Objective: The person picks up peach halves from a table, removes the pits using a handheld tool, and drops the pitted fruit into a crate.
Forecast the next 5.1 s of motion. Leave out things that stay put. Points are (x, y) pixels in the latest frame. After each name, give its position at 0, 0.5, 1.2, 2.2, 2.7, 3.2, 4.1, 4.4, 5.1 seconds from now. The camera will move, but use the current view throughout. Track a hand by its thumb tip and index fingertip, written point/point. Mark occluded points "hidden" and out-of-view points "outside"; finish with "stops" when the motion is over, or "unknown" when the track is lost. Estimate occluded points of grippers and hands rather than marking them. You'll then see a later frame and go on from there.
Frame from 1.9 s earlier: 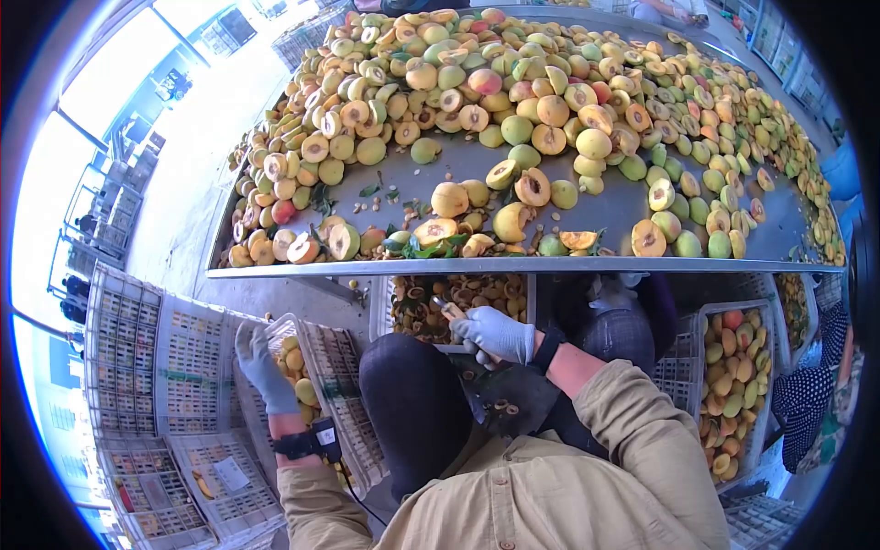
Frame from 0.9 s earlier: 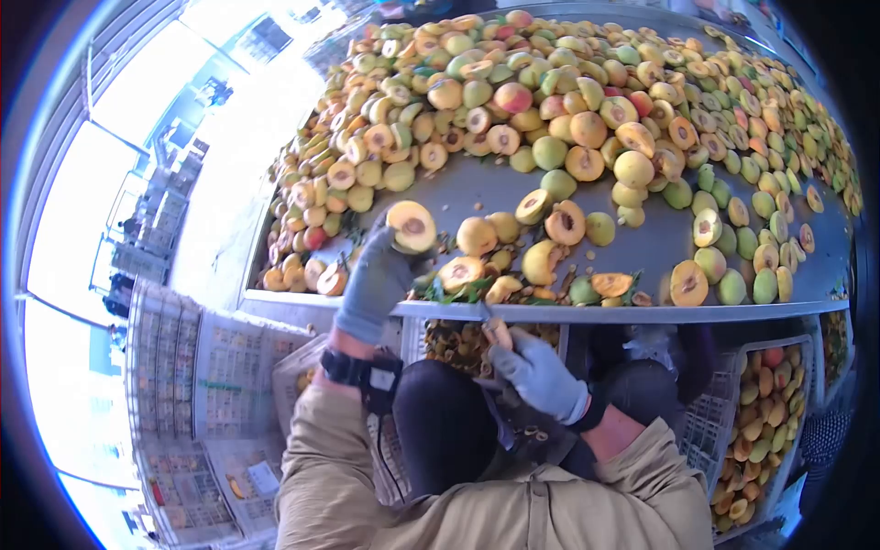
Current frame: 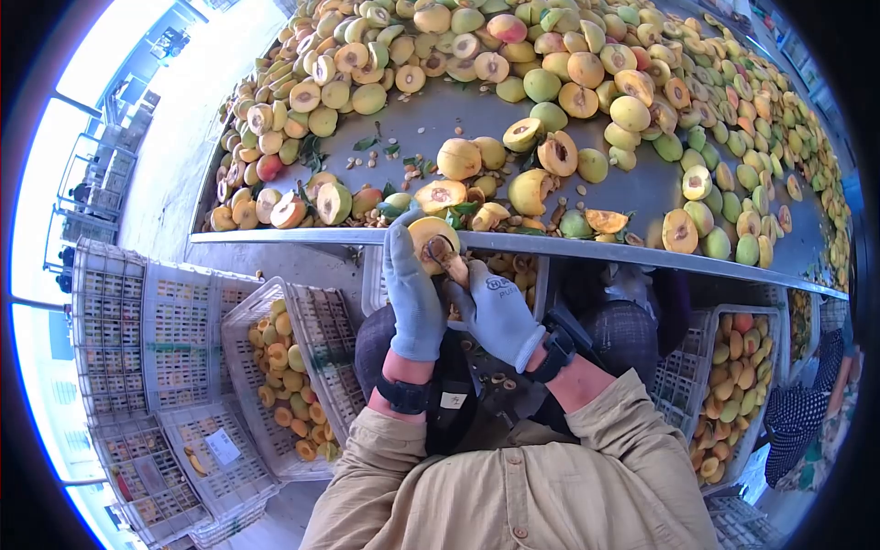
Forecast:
pitting tool with wooden handle: (454, 265) (451, 272) (441, 296) (444, 294) (540, 228) (576, 216) (464, 253) (455, 271) (394, 319)
yellow-green peach half: (433, 243) (432, 247) (436, 266) hidden hidden hidden hidden hidden hidden
orange peach half: (491, 66) (491, 66) (491, 66) (491, 66) (491, 66) (469, 90) (451, 221) (446, 239) (381, 277)
left hand: (392, 230)/(418, 213) (393, 238)/(416, 219) (396, 241)/(428, 227) (229, 314)/(224, 298) (487, 73)/(494, 43) (487, 97)/(479, 77) (416, 207)/(441, 193) (404, 213)/(444, 209) (327, 261)/(377, 239)
right hand: (452, 288)/(467, 282) (446, 292)/(462, 284) (447, 303)/(450, 337) (446, 321)/(456, 305) (534, 245)/(530, 249) (576, 236)/(554, 234) (455, 270)/(460, 258) (469, 267)/(461, 313) (416, 303)/(400, 348)

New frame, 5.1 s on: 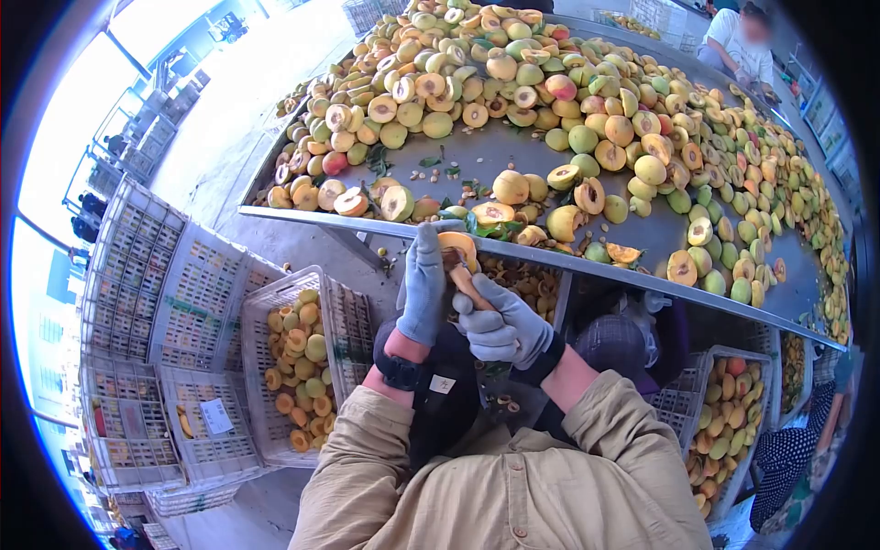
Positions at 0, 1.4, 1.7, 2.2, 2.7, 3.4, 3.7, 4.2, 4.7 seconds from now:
pitting tool with wooden handle: (465, 282) (562, 228) (568, 227) (560, 227) (536, 245) (523, 248) (519, 254) (523, 260) (497, 282)
yellow peach half: (474, 114) (475, 127) (495, 133) (514, 223) (498, 224) (513, 228) (513, 230) (518, 236) (300, 277)
left hand: (423, 226)/(456, 224) (483, 139)/(485, 116) (515, 125)/(505, 124) (518, 225)/(512, 202) (499, 220)/(500, 202) (487, 202)/(509, 205) (492, 205)/(509, 208) (502, 199)/(522, 213) (285, 268)/(280, 257)
right hand: (482, 275)/(468, 304) (569, 236)/(557, 245) (571, 237)/(561, 246) (555, 242)/(550, 241) (537, 258)/(530, 249) (519, 265)/(527, 263) (512, 266)/(512, 265) (539, 255)/(520, 284) (502, 295)/(498, 316)

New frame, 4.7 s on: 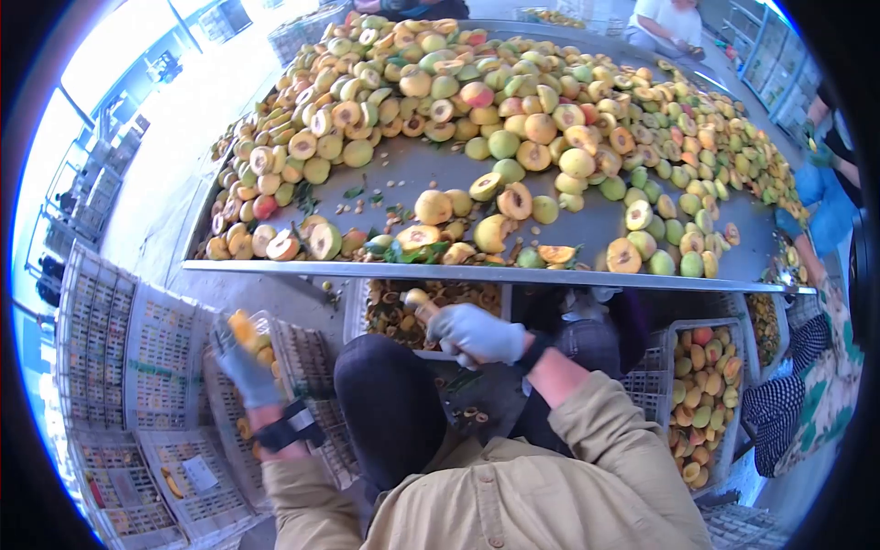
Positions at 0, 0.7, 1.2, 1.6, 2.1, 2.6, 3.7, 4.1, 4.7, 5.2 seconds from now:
pitting tool with wooden handle: (425, 309) (474, 313) (518, 243) (525, 237) (482, 252) (458, 263) (424, 290) (451, 323) (510, 247) (517, 243)
yellow peach half: (440, 129) (440, 129) (443, 128) (445, 140) (465, 231) (448, 237) (364, 260) hidden hidden hidden
left hand: (227, 325)/(222, 313) (365, 195)/(364, 184) (448, 127)/(425, 122) (451, 139)/(444, 126) (428, 212)/(455, 203) (417, 224)/(435, 218) (322, 253)/(358, 241) (205, 347)/(201, 338) (450, 135)/(445, 118) (460, 150)/(454, 141)
right hand: (431, 322)/(433, 341) (475, 322)/(483, 317) (516, 253)/(516, 257) (527, 250)/(519, 246) (479, 268)/(490, 265) (451, 275)/(461, 270) (437, 286)/(426, 322) (454, 332)/(453, 324) (505, 250)/(500, 258) (517, 255)/(510, 261)

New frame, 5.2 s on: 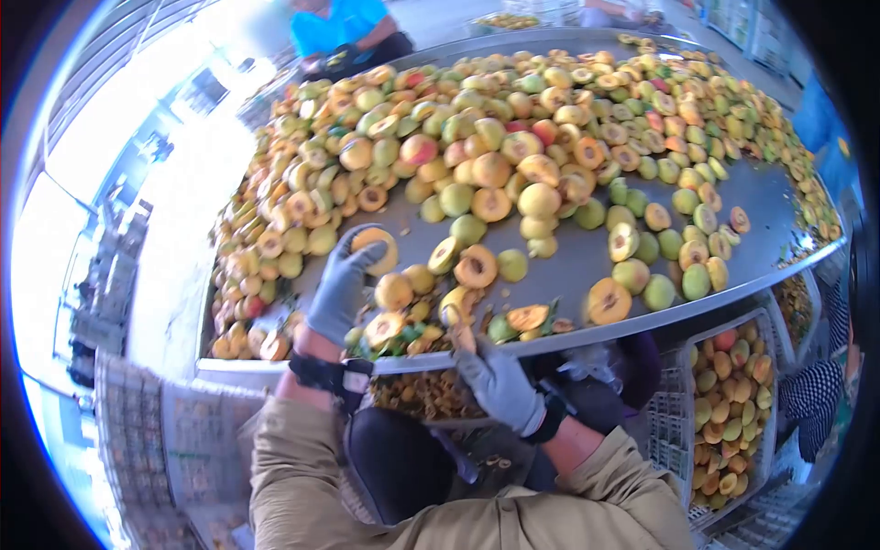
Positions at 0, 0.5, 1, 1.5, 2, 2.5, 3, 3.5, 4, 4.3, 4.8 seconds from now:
pitting tool with wooden handle: (462, 337) (411, 362) (403, 369) (396, 390) (380, 400) (344, 429) (325, 420) (447, 399) (447, 394) (434, 390) (420, 403)
orange-green peach half: (374, 250) (383, 350) (382, 355) (387, 363) (373, 373) (341, 401) (252, 428) hidden hidden hidden hidden
orange peach half: (393, 291) (393, 291) (393, 291) (393, 291) (393, 291) (393, 291) (393, 291) (393, 291) (393, 291) (377, 284) (322, 314)
left hand: (382, 248)/(379, 235) (342, 343)/(377, 323) (346, 348)/(372, 333) (360, 350)/(381, 340) (337, 358)/(368, 346) (313, 390)/(341, 373) (228, 426)/(240, 417) (240, 426)/(238, 417) (406, 301)/(377, 271) (395, 297)/(369, 272) (320, 309)/(314, 304)
right hand: (460, 354)/(461, 354) (410, 379)/(423, 370) (397, 386)/(409, 374) (389, 398)/(396, 414) (390, 394)/(388, 425) (357, 425)/(357, 453) (328, 430)/(342, 445) (451, 411)/(457, 407) (459, 407)/(463, 403) (439, 398)/(445, 392) (419, 399)/(414, 412)

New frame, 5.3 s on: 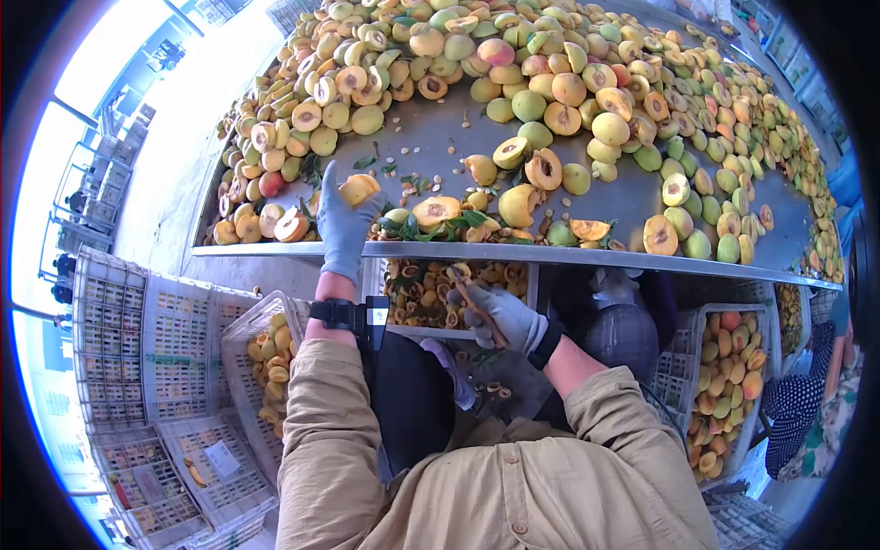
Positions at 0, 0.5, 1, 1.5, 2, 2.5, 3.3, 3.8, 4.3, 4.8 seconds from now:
pitting tool with wooden handle: (466, 293) (474, 294) (475, 292) (462, 294) (467, 309) (466, 309) (467, 301) (463, 305) (463, 309) (451, 306)
orange peach half: (357, 191) (346, 193) (382, 267) (437, 281) (394, 312) (412, 296) (447, 280) (450, 278) (449, 284) (437, 284)
orange peach half: hidden (361, 182) (422, 158) stops
left hand: (375, 193)/(341, 170) (370, 193)/(351, 180) (398, 236)/(403, 234) (445, 281)/(434, 261) (354, 290)/(399, 292) (370, 285)/(407, 271) (403, 271)/(433, 251) (414, 266)/(438, 252) (425, 270)/(443, 261) (410, 267)/(430, 263)
right hand: (471, 282)/(451, 299) (466, 295)/(463, 299) (468, 298)/(465, 302) (457, 308)/(466, 300) (458, 326)/(467, 317) (462, 332)/(475, 322) (461, 321)/(475, 303) (455, 327)/(465, 312) (456, 330)/(463, 314) (446, 329)/(448, 317)

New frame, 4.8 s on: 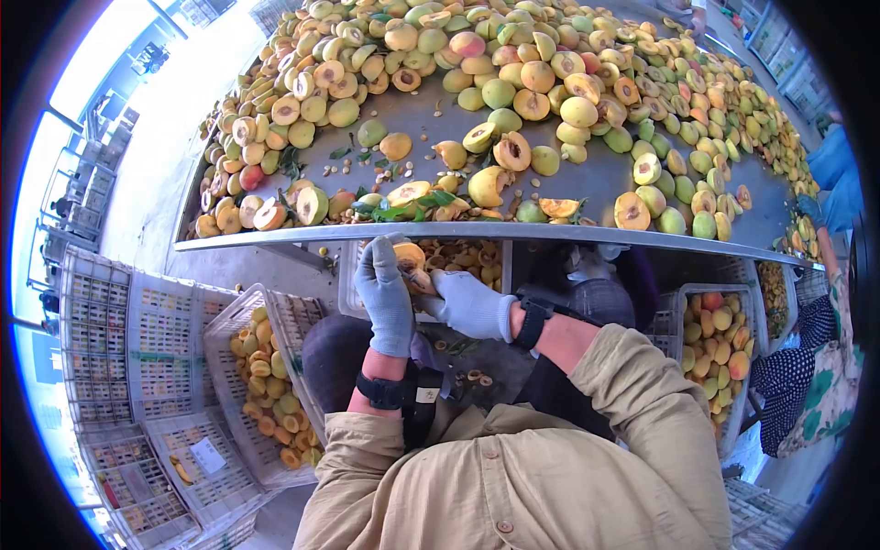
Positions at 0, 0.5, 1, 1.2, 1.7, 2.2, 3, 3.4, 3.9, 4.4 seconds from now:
pitting tool with wooden handle: (421, 280) (411, 284) (441, 288) (431, 289) (438, 278) (469, 238) (476, 210) (445, 256) (439, 253) (437, 263)
orange peach half: (407, 260) (404, 262) (224, 301) (209, 363) hidden hidden hidden hidden hidden hidden
orange peach half: (395, 146) (395, 146) (395, 146) (395, 146) (395, 146) (375, 161) (442, 243) (419, 234) (429, 227) (431, 236)
left hand: (378, 240)/(399, 238) (368, 242)/(396, 235) (200, 302)/(203, 290) (214, 354)/(192, 348) (389, 147)/(391, 122) (357, 176)/(374, 141) (443, 251)/(435, 220) (377, 210)/(417, 206) (390, 212)/(417, 202) (393, 219)/(418, 210)
right hand: (416, 302)/(418, 292) (415, 293)/(418, 320) (439, 306)/(451, 293) (434, 307)/(449, 298) (436, 293)/(451, 289) (462, 254)/(465, 260) (466, 227)/(473, 223) (444, 273)/(454, 266) (436, 273)/(451, 269) (431, 280)/(434, 277)

